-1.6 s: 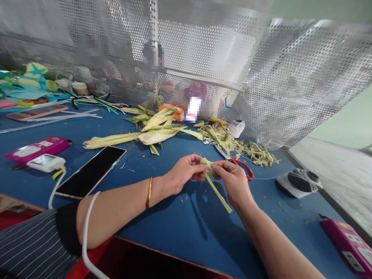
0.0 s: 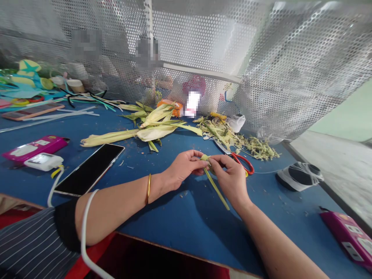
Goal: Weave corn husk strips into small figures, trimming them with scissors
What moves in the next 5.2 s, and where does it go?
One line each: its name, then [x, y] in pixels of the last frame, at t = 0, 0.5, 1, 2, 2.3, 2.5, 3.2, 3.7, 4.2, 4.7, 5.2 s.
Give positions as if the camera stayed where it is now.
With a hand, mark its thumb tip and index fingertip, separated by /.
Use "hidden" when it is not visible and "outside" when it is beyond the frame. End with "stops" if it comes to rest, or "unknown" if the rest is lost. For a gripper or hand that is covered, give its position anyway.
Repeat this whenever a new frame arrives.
woven corn husk strip figure: [206, 161] [207, 163] [208, 164] [208, 173] [211, 177] [213, 183] [213, 181] [203, 160] [198, 154] stops
left hand: [211, 163]/[205, 159] [212, 166]/[207, 161] [210, 165]/[205, 160] [213, 176]/[208, 165] [217, 181]/[215, 185] [219, 188]/[216, 193] [220, 189]/[214, 195] [211, 163]/[207, 170] [207, 155]/[204, 160] [201, 148]/[202, 154] [204, 156]/[204, 157]
right hand: [211, 159]/[207, 163] [213, 163]/[210, 166] [210, 161]/[210, 161] [207, 166]/[208, 169] [209, 162]/[210, 167] [210, 161]/[212, 167] [218, 152]/[220, 158] [213, 157]/[211, 158] [208, 163]/[206, 159] [201, 173]/[198, 167] [206, 165]/[200, 162]

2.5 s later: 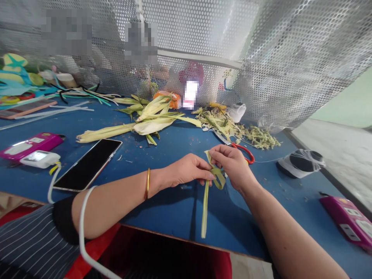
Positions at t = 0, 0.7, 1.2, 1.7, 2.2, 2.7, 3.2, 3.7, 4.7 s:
woven corn husk strip figure: [213, 174] [213, 172] [201, 151] [197, 146] [193, 143] [195, 144] stops
left hand: [218, 178]/[216, 183] [219, 179]/[213, 185] [210, 154]/[206, 161] [205, 146]/[203, 151] [199, 140]/[200, 145] [203, 147]/[203, 148] [209, 148]/[204, 152] [209, 146]/[203, 153] [201, 139]/[203, 147]
right hand: [209, 152]/[211, 158] [217, 142]/[219, 148] [211, 147]/[210, 149] [207, 154]/[205, 150] [201, 165]/[197, 158] [205, 156]/[199, 153] [204, 161]/[198, 164] [203, 166]/[197, 170] [207, 153]/[206, 157]

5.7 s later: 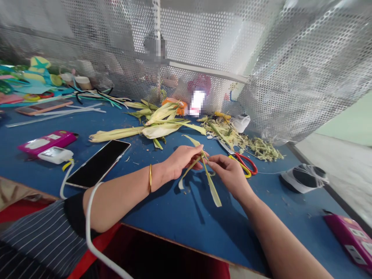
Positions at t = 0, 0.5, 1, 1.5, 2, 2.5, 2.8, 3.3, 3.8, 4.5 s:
woven corn husk strip figure: [202, 156] [203, 156] [206, 161] [210, 167] [210, 159] [206, 151] [206, 152] [205, 149] [206, 155] [208, 156]
left hand: [204, 145]/[209, 155] [208, 157]/[207, 162] [212, 161]/[208, 168] [214, 175]/[213, 182] [213, 159]/[214, 163] [212, 158]/[212, 157] [214, 159]/[212, 156] [206, 154]/[208, 154] [208, 154]/[209, 160] [206, 158]/[207, 159]
right hand: [208, 161]/[208, 164] [211, 162]/[212, 169] [217, 159]/[216, 165] [209, 161]/[214, 168] [225, 154]/[221, 153] [204, 172]/[202, 179] [207, 175]/[203, 184] [215, 160]/[214, 150] [212, 163]/[215, 176] [213, 161]/[216, 173]

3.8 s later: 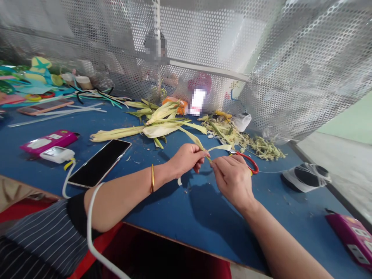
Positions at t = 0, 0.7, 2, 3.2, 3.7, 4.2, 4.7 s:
woven corn husk strip figure: [207, 154] [209, 155] [208, 156] [211, 169] [208, 154] stops
left hand: [208, 153]/[210, 159] [207, 157]/[208, 159] [211, 156]/[206, 160] [218, 183]/[211, 184] [209, 155]/[210, 157] [214, 161]/[210, 157] [212, 154]/[210, 155]
right hand: [213, 162]/[216, 175] [214, 160]/[217, 172] [213, 163]/[213, 174] [207, 164]/[213, 171] [206, 170]/[199, 167] [208, 171]/[205, 179] [209, 163]/[210, 153]

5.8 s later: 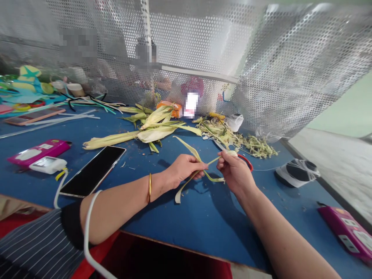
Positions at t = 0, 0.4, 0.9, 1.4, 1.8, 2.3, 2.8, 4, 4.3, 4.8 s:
woven corn husk strip figure: [205, 165] [202, 159] [205, 168] [204, 172] [196, 160] [193, 155] [196, 158] [204, 160] [195, 151] [204, 160]
left hand: [209, 166]/[207, 170] [203, 155]/[203, 161] [212, 176]/[205, 182] [210, 173]/[204, 179] [198, 158]/[198, 163] [198, 153]/[201, 158] [201, 157]/[203, 160] [209, 164]/[208, 165] [199, 152]/[198, 152] [208, 165]/[208, 165]
right hand: [220, 150]/[219, 155] [204, 159]/[205, 167] [205, 162]/[206, 163] [216, 155]/[217, 161] [205, 172]/[200, 172] [204, 173]/[197, 173] [195, 178]/[185, 174] [203, 160]/[208, 170] [203, 163]/[202, 169] [211, 159]/[208, 161]

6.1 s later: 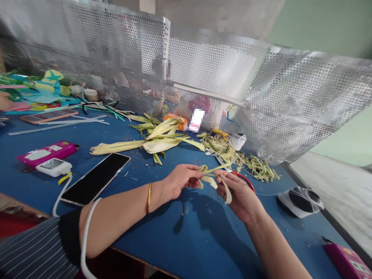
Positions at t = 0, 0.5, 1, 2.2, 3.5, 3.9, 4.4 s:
woven corn husk strip figure: [205, 172] [206, 175] [206, 179] [207, 181] [211, 194] [212, 200] [212, 197]
left hand: [208, 174]/[206, 173] [210, 178]/[207, 178] [205, 180]/[202, 174] [208, 185]/[203, 176] [210, 196]/[208, 189] [214, 208]/[210, 210] [219, 207]/[211, 208]
right hand: [220, 175]/[216, 173] [225, 172]/[220, 174] [209, 181]/[213, 190] [214, 177]/[214, 175] [210, 183]/[213, 189] [213, 175]/[216, 184] [222, 171]/[222, 176]

